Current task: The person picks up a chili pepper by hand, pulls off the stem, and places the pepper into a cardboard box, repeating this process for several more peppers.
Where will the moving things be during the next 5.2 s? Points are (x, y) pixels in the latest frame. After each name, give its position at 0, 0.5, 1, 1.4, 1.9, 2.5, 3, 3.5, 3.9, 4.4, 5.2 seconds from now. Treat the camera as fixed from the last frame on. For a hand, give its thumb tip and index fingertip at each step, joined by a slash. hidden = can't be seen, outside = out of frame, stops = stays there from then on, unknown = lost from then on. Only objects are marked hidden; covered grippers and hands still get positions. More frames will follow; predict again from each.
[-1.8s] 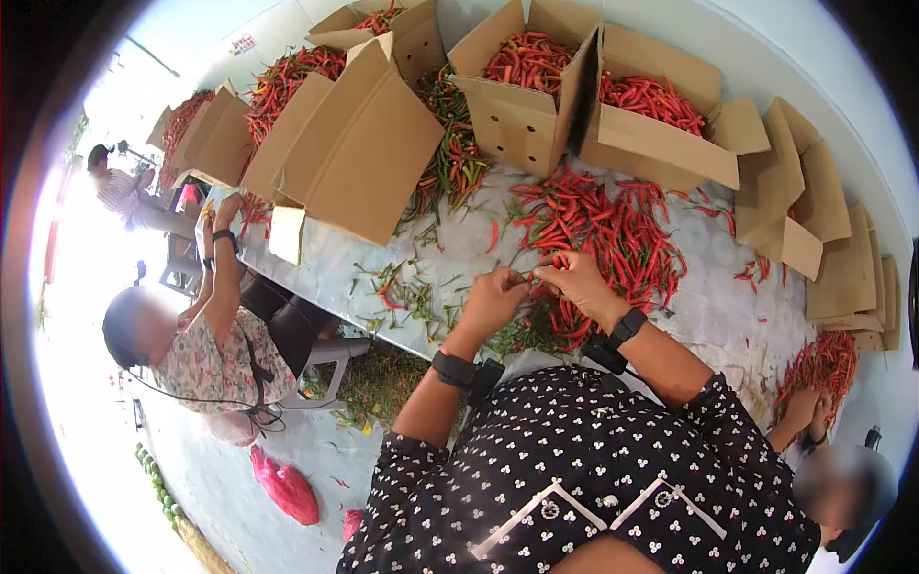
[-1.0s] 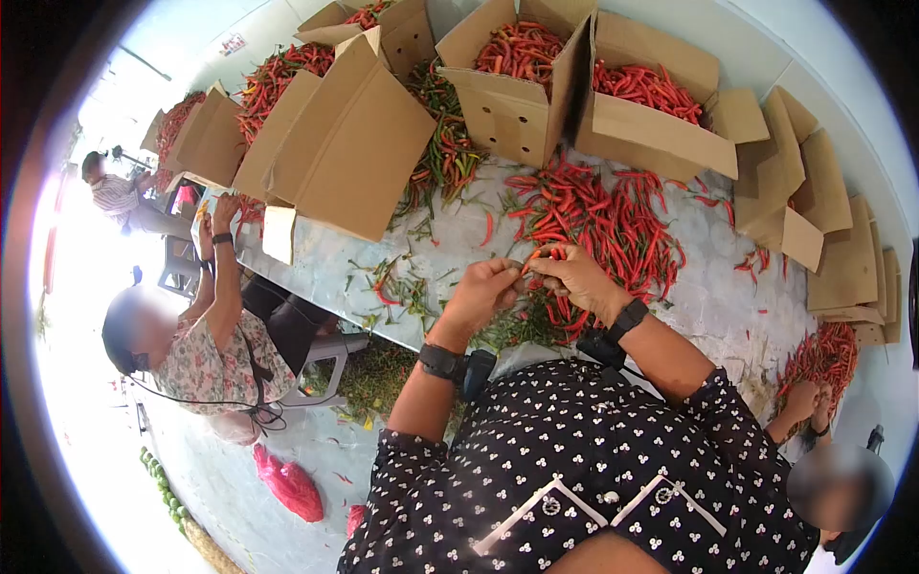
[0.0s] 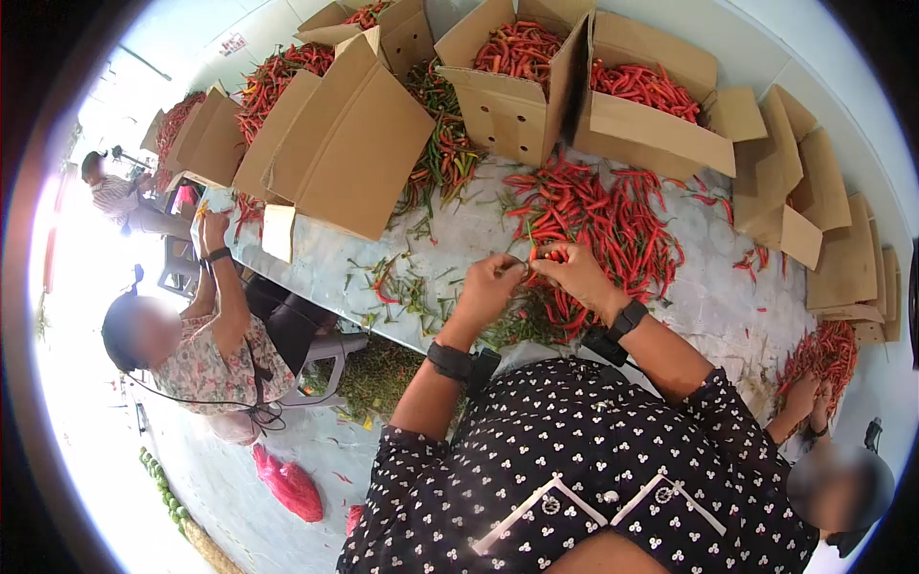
bunch of red chili peppers: (549, 255) (549, 274) (567, 276) (559, 256) (574, 265) (579, 276) (582, 275) (591, 277) (632, 304) (578, 269) (564, 266)
left hand: (524, 268)/(521, 271) (525, 267)/(516, 267) (511, 239)/(505, 233) (523, 263)/(523, 269) (531, 279)/(527, 278) (492, 353)/(487, 347) (529, 308)/(521, 304) (569, 290)/(565, 286) (569, 333)/(578, 322) (514, 264)/(517, 257) (542, 270)/(539, 268)
right hand: (533, 264)/(537, 268) (532, 286)/(540, 290) (559, 254)/(556, 262) (549, 252)/(551, 259) (569, 240)/(568, 252) (572, 251)/(568, 257) (564, 280)/(567, 278) (582, 253)/(582, 261) (615, 313)/(624, 321) (566, 248)/(568, 255) (547, 280)/(564, 280)

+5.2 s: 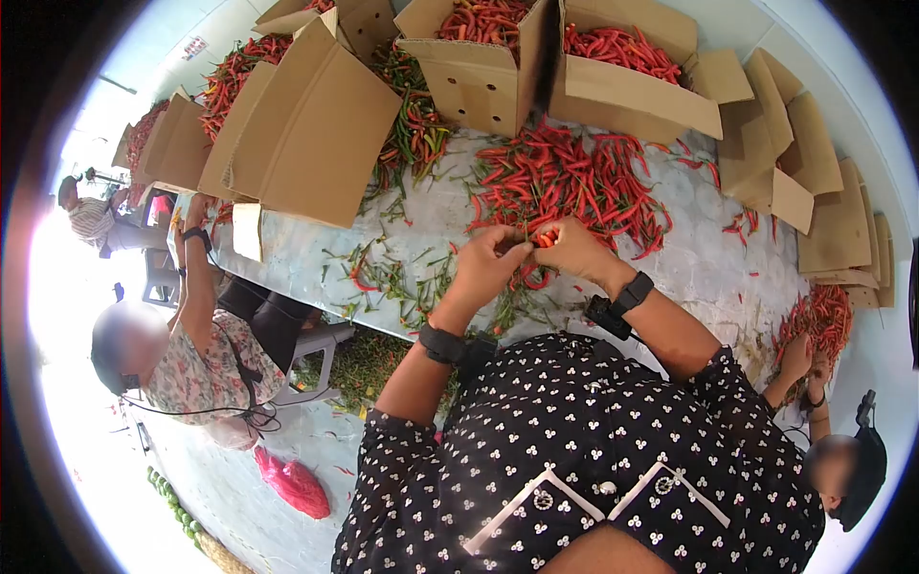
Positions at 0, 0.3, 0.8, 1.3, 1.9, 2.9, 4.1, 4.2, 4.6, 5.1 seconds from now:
bunch of red chili peppers: (546, 238) (542, 244) (563, 250) (546, 254) (550, 255) hidden hidden hidden hidden hidden
left hand: (523, 244)/(520, 241) (525, 254)/(517, 250) (491, 230)/(484, 221) (504, 264)/(498, 263) (521, 265)/(519, 259) (470, 229)/(465, 226) (455, 238)/(465, 249) (464, 240)/(458, 252) (508, 246)/(506, 237) (511, 251)/(510, 248)
right hand: (529, 254)/(547, 253) (529, 265)/(541, 262) (558, 225)/(553, 232) (526, 246)/(532, 250) (534, 232)/(534, 238) (621, 35)/(631, 24) (532, 249)/(519, 247) (542, 239)/(529, 241) (537, 245)/(528, 249) (533, 251)/(527, 257)

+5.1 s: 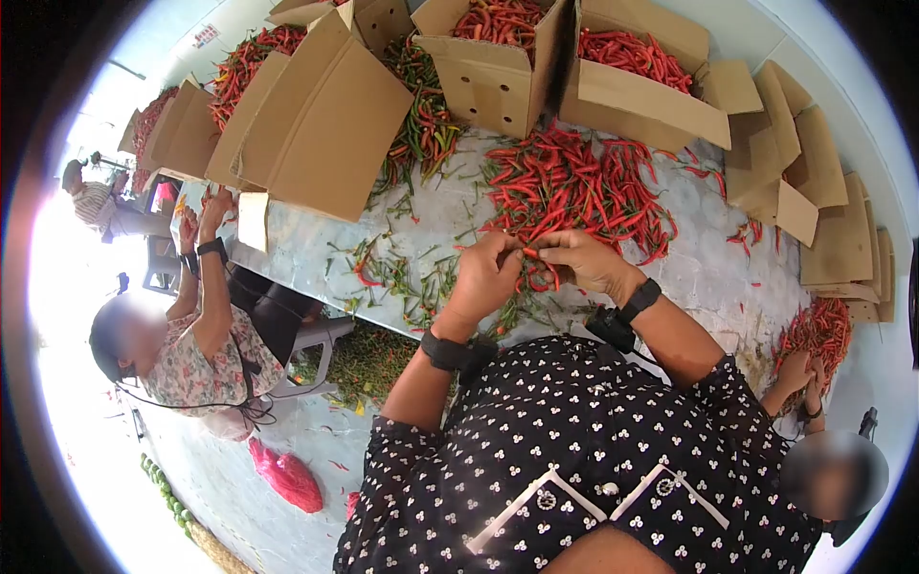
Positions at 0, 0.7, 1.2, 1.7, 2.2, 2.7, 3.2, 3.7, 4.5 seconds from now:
bunch of red chili peppers: (543, 260) (548, 249) (529, 233) (533, 228) (555, 255) (540, 246) (573, 261) (537, 245) (570, 263)
left hand: (519, 252)/(518, 249) (512, 250)/(500, 242) (514, 264)/(511, 258) (490, 247)/(487, 251) (507, 255)/(510, 244) (520, 249)/(514, 240) (517, 278)/(509, 265) (512, 261)/(512, 260) (525, 273)/(514, 264)
right hand: (541, 253)/(534, 259) (538, 250)/(537, 248) (526, 227)/(522, 225) (518, 231)/(514, 221) (546, 232)/(542, 235) (527, 238)/(528, 240) (561, 250)/(558, 253) (520, 254)/(521, 257) (555, 242)/(554, 248)

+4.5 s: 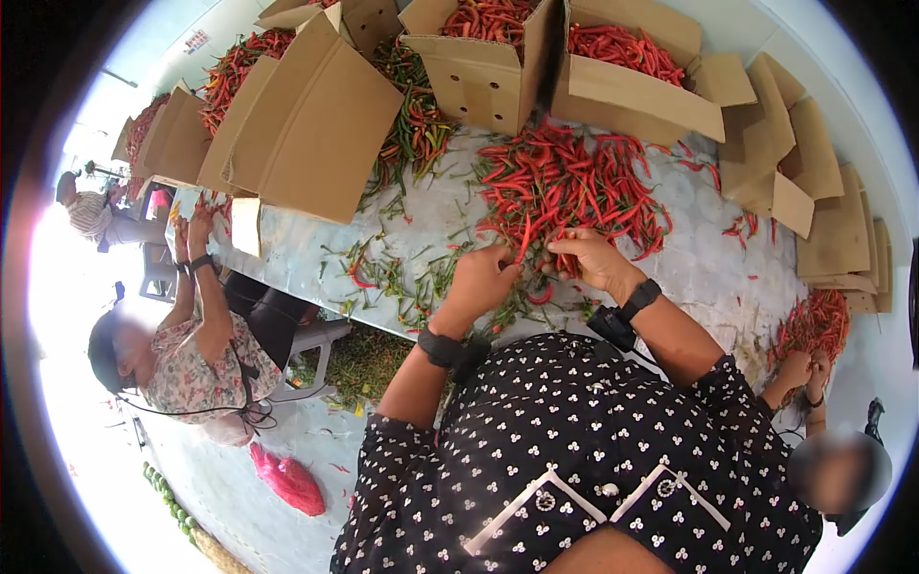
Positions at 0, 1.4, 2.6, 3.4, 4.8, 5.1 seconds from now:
bunch of red chili peppers: (564, 260) (544, 253) (494, 246) (590, 243) (514, 248) (526, 246)
left hand: (519, 271)/(508, 263) (507, 279)/(504, 271) (472, 282)/(465, 274) (521, 288)/(519, 276) (487, 255)/(481, 256) (477, 244)/(480, 256)
right hand: (549, 239)/(548, 245) (528, 253)/(533, 256) (487, 258)/(489, 260) (573, 238)/(569, 238) (501, 264)/(501, 264) (515, 258)/(513, 261)

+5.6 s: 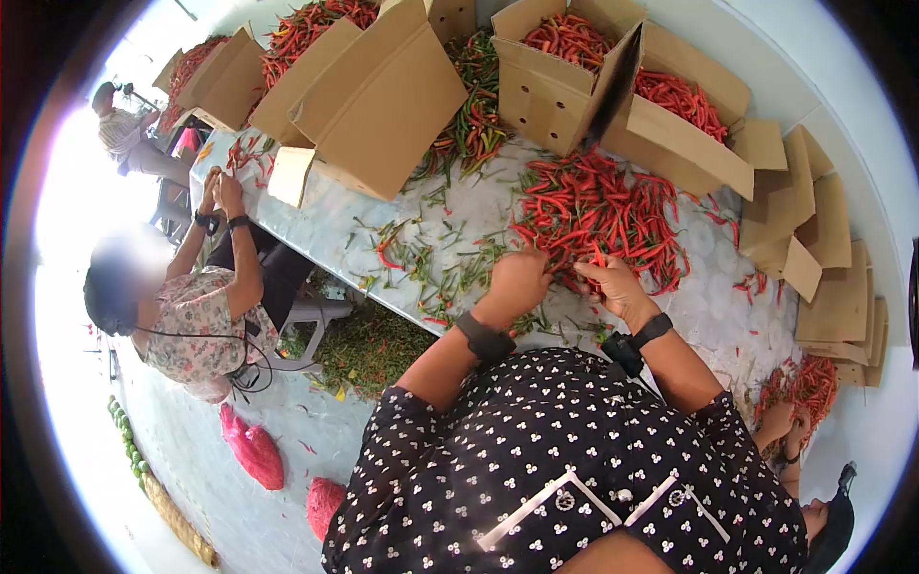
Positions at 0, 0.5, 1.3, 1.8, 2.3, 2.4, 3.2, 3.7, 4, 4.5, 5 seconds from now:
bunch of red chili peppers: (593, 270) (570, 270) (556, 272) (579, 274) (721, 132) (725, 117) hidden hidden hidden hidden hidden
bunch of red chili peppers: hidden hidden hidden hidden hidden hidden hidden hidden (561, 282) (577, 271) (619, 301)
left hand: (548, 279)/(538, 269) (531, 293)/(519, 288) (541, 266)/(535, 265) (496, 242)/(488, 249) (533, 315)/(539, 278) (535, 320)/(542, 288) (453, 294)/(458, 278) (530, 280)/(519, 274) (522, 281)/(516, 275) (551, 285)/(540, 284) (548, 300)/(542, 287)
right hand: (579, 264)/(579, 263) (551, 263)/(558, 270) (544, 288)/(552, 280) (569, 261)/(565, 267) (718, 115)/(711, 117) (720, 93)/(713, 94) (579, 311)/(576, 302) (569, 292)/(566, 296) (555, 287)/(557, 293) (568, 265)/(563, 270) (618, 284)/(613, 285)

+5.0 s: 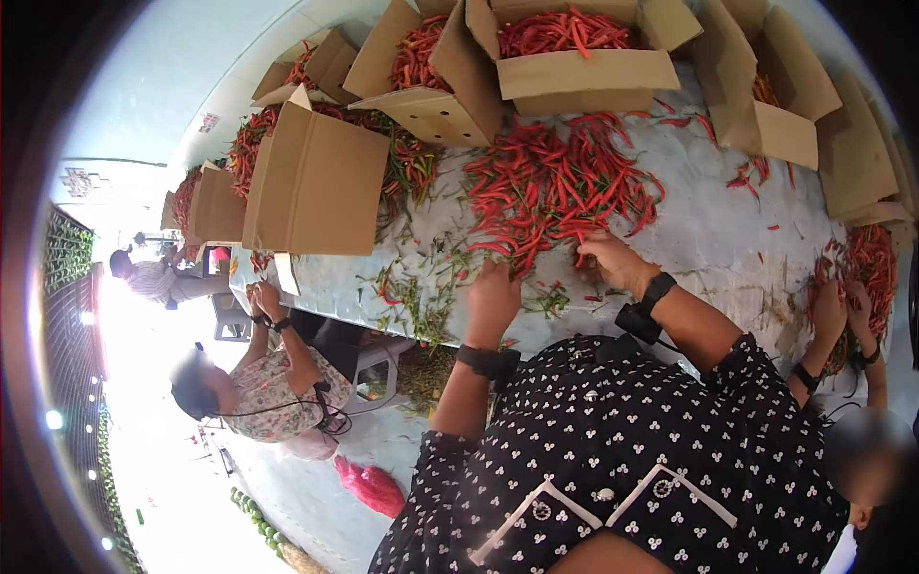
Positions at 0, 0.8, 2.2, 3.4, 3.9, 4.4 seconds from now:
bunch of red chili peppers: (586, 258) (579, 254) (593, 246) (608, 261) (592, 259) (603, 253)
left hand: (517, 284)/(507, 275) (549, 273)/(546, 273) (567, 264)/(567, 247) (561, 245)/(551, 243) (580, 272)/(573, 273) (579, 297)/(570, 290)
right hand: (577, 243)/(574, 246) (574, 261)/(567, 257) (589, 238)/(588, 238) (602, 246)/(600, 244) (588, 267)/(580, 258) (594, 240)/(592, 243)

